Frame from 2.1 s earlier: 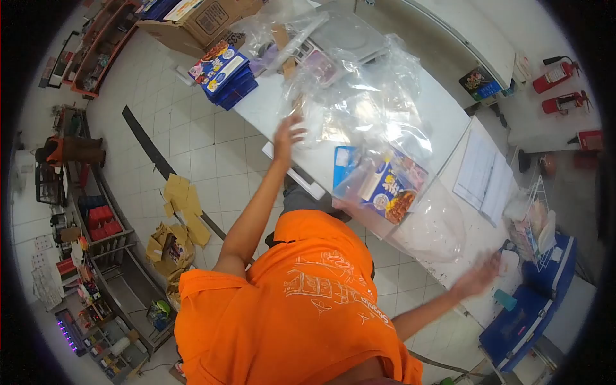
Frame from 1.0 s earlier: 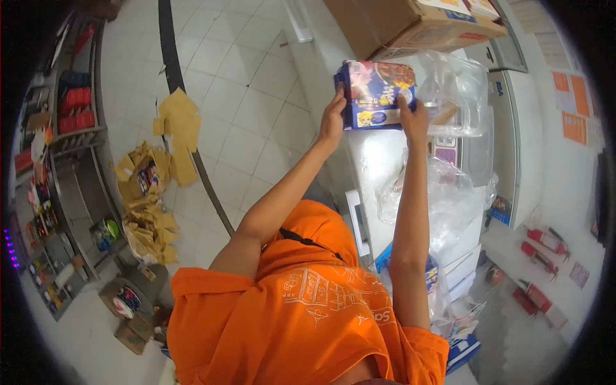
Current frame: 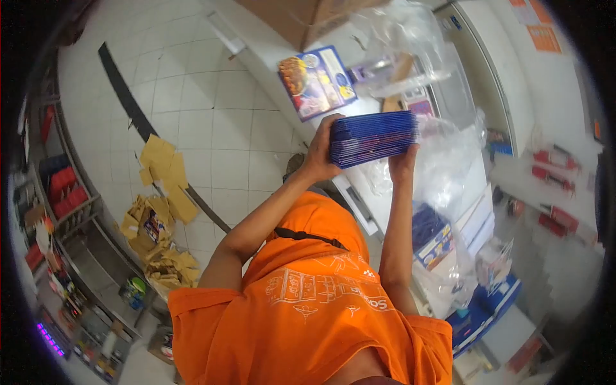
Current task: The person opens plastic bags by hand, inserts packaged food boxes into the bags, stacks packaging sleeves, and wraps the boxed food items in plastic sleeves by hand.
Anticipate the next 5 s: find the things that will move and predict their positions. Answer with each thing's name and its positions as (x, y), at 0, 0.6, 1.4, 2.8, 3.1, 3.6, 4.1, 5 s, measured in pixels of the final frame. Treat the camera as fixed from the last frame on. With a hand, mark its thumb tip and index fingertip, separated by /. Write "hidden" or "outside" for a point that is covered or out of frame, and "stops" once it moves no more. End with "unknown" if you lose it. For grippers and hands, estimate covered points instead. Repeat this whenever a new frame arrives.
stack of blue printed food sleeves: (372, 139) (379, 147) (375, 132) (304, 101) (326, 111) (347, 167) (352, 162) (373, 166)
rubber-banded bundle of blue food sleeves: (317, 83) (317, 83) (317, 83) (317, 83) (331, 71) (357, 134) (355, 125) (367, 124)
left hand: (354, 158)/(340, 116) (364, 166)/(358, 125) (360, 153)/(343, 109) (281, 102)/(276, 87) (304, 120)/(289, 91) (328, 180)/(329, 133) (327, 175)/(335, 136) (341, 173)/(360, 121)
right hand: (415, 143)/(403, 120) (401, 144)/(426, 127) (380, 155)/(398, 129) (328, 92)/(336, 84) (350, 117)/(361, 99) (352, 188)/(382, 151) (358, 185)/(386, 145) (376, 182)/(410, 145)

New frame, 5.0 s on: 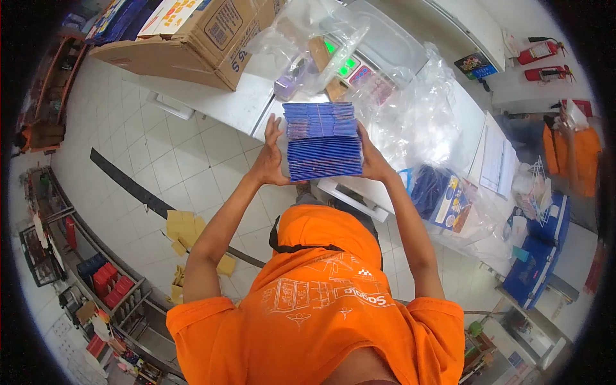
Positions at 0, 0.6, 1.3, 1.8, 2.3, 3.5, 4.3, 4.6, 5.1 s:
stack of blue printed food sleeves: (324, 158) (322, 149) (321, 140) (318, 157) (315, 131) (544, 238) (474, 244) (479, 195) (481, 204)
rubber-banded bundle of blue food sleeves: (321, 120) (319, 113) (321, 107) (318, 125) (318, 92) (523, 284) (500, 283) (511, 244) (508, 241)
clear plastic bag with food sleeves: (450, 204) (450, 204) (450, 204) (450, 204) (450, 204) (450, 204) (444, 200) (441, 177) (457, 196)
left hand: (304, 179)/(284, 126) (293, 174)/(286, 109) (292, 163)/(293, 113) (294, 174)/(305, 138) (281, 148)/(284, 127) (545, 296)/(550, 243) (485, 228)/(493, 203) (494, 228)/(505, 189) (512, 228)/(507, 181)
right hand: (343, 171)/(359, 119) (346, 170)/(343, 113) (345, 162)/(345, 110) (348, 170)/(346, 114) (344, 162)/(349, 116) (497, 285)/(508, 261) (501, 263)/(500, 240) (499, 223)/(491, 201) (497, 234)/(488, 213)

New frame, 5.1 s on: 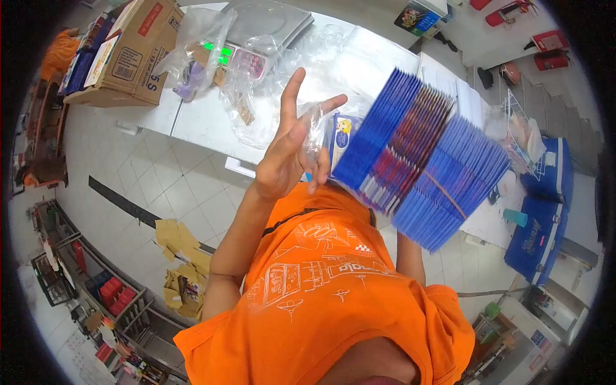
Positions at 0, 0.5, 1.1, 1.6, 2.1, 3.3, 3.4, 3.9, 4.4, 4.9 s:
stack of blue printed food sleeves: (392, 142) (372, 228) (358, 164) (372, 144) (347, 144) hidden hidden hidden hidden hidden
rubber-banded bundle of blue food sleeves: (450, 185) (434, 238) (400, 170) (416, 155) (392, 161) (384, 157) (382, 157) (386, 164) (415, 170) (405, 159)
clear plastic bag with food sleeves: (332, 135) (362, 142) (346, 170) (342, 150) (340, 144) (357, 149) (355, 148) (365, 160) (378, 150) (385, 149)
left hand: (294, 121)/(296, 69) (330, 120)/(330, 69) (376, 207)/(365, 119) (323, 202)/(329, 179) (333, 123)/(355, 111) (389, 190)/(372, 120) (389, 189)/(371, 120) (400, 191)/(391, 128) (360, 87)/(367, 93) (361, 98)/(366, 85)
right hand: (431, 178)/(410, 154) (424, 208)/(402, 185) (431, 193)/(407, 168) (438, 183)/(416, 162) (419, 182)/(402, 164) (409, 193)/(409, 181) (408, 194)/(406, 183) (433, 207)/(439, 193) (470, 172)/(477, 144) (459, 161)/(471, 142)

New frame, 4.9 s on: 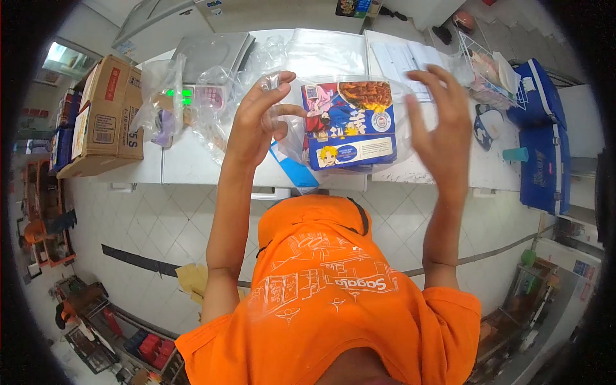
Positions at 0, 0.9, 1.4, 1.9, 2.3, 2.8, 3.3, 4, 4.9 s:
rubber-banded bundle of blue food sleeves: (349, 123) (305, 113) (358, 124) (360, 126) (357, 128) (335, 130) (333, 120) (330, 108) (335, 102)
clear plastic bag with food sleeves: (345, 127) (304, 116) (346, 126) (346, 125) (352, 125) (342, 126) (337, 120) (334, 112) (354, 107)
left hand: (280, 86)/(290, 74) (237, 99)/(262, 74) (294, 131)/(291, 115) (300, 134)/(294, 115) (290, 104)/(304, 99) (283, 96)/(294, 86) (320, 162)/(327, 132) (325, 159)/(303, 112) (278, 69)/(292, 75)
right hand: (403, 103)/(407, 81) (437, 164)/(444, 148) (387, 149)/(375, 137) (388, 139)/(371, 125) (397, 132)/(382, 119) (389, 116)/(377, 106) (340, 165)/(361, 128) (366, 142)/(381, 110) (441, 85)/(439, 81)

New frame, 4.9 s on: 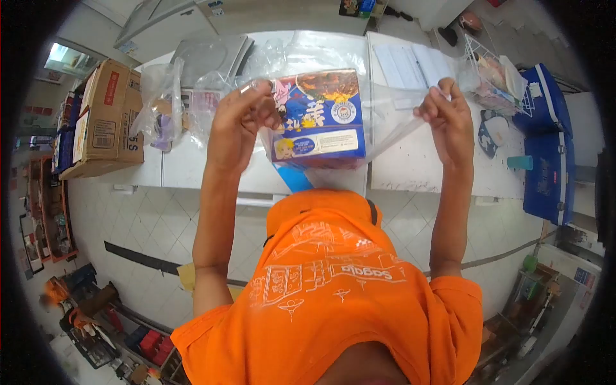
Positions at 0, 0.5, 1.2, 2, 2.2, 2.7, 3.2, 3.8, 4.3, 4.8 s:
rubber-banded bundle of blue food sleeves: (316, 116) (321, 118) (329, 122) (319, 120) (315, 121) (315, 121) (317, 115) (321, 109) (324, 118) (324, 116)
clear plastic bag with food sleeves: (337, 120) (337, 119) (339, 118) (323, 123) (320, 125) (321, 124) (321, 119) (333, 115) (332, 120) (334, 122)
left hand: (253, 83)/(270, 89) (250, 80)/(293, 80) (338, 91)/(326, 59) (279, 116)/(268, 89) (273, 118)/(257, 93) (272, 137)/(251, 102) (287, 132)/(262, 93) (240, 110)/(251, 108) (272, 96)/(271, 82) (298, 101)/(295, 72)
right hand: (436, 94)/(434, 89) (300, 110)/(296, 90) (319, 117)/(312, 76) (372, 132)/(371, 115) (359, 140)/(360, 131) (361, 135)/(361, 132) (366, 125)/(371, 117) (418, 113)/(405, 110) (413, 93)/(417, 85) (311, 121)/(320, 88)

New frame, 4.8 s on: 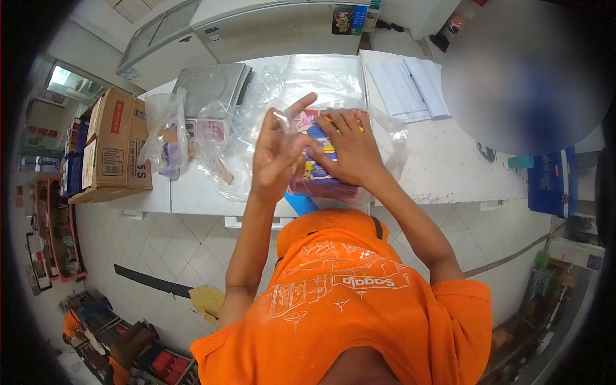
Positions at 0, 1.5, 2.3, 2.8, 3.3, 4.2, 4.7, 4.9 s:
rubber-banded bundle of blue food sleeves: (327, 147) (300, 169) (305, 157) (305, 163) (307, 160) (311, 162) (325, 156) (324, 162)
clear plastic bag with food sleeves: (337, 152) (300, 181) (306, 166) (303, 168) (305, 165) (313, 165) (321, 163) (318, 166)
left hand: (303, 138)/(298, 109) (298, 167)/(290, 153) (320, 167)/(330, 156) (341, 165)/(336, 148) (354, 155)/(348, 138) (362, 143)/(349, 147) (350, 167)/(339, 163) (358, 161)/(340, 172)
right hand: (315, 151)/(322, 118) (321, 141)/(324, 123) (339, 151)/(326, 135) (342, 154)/(332, 140) (327, 163)/(329, 165) (333, 148)/(355, 161) (324, 185)/(317, 147) (313, 185)/(309, 147)

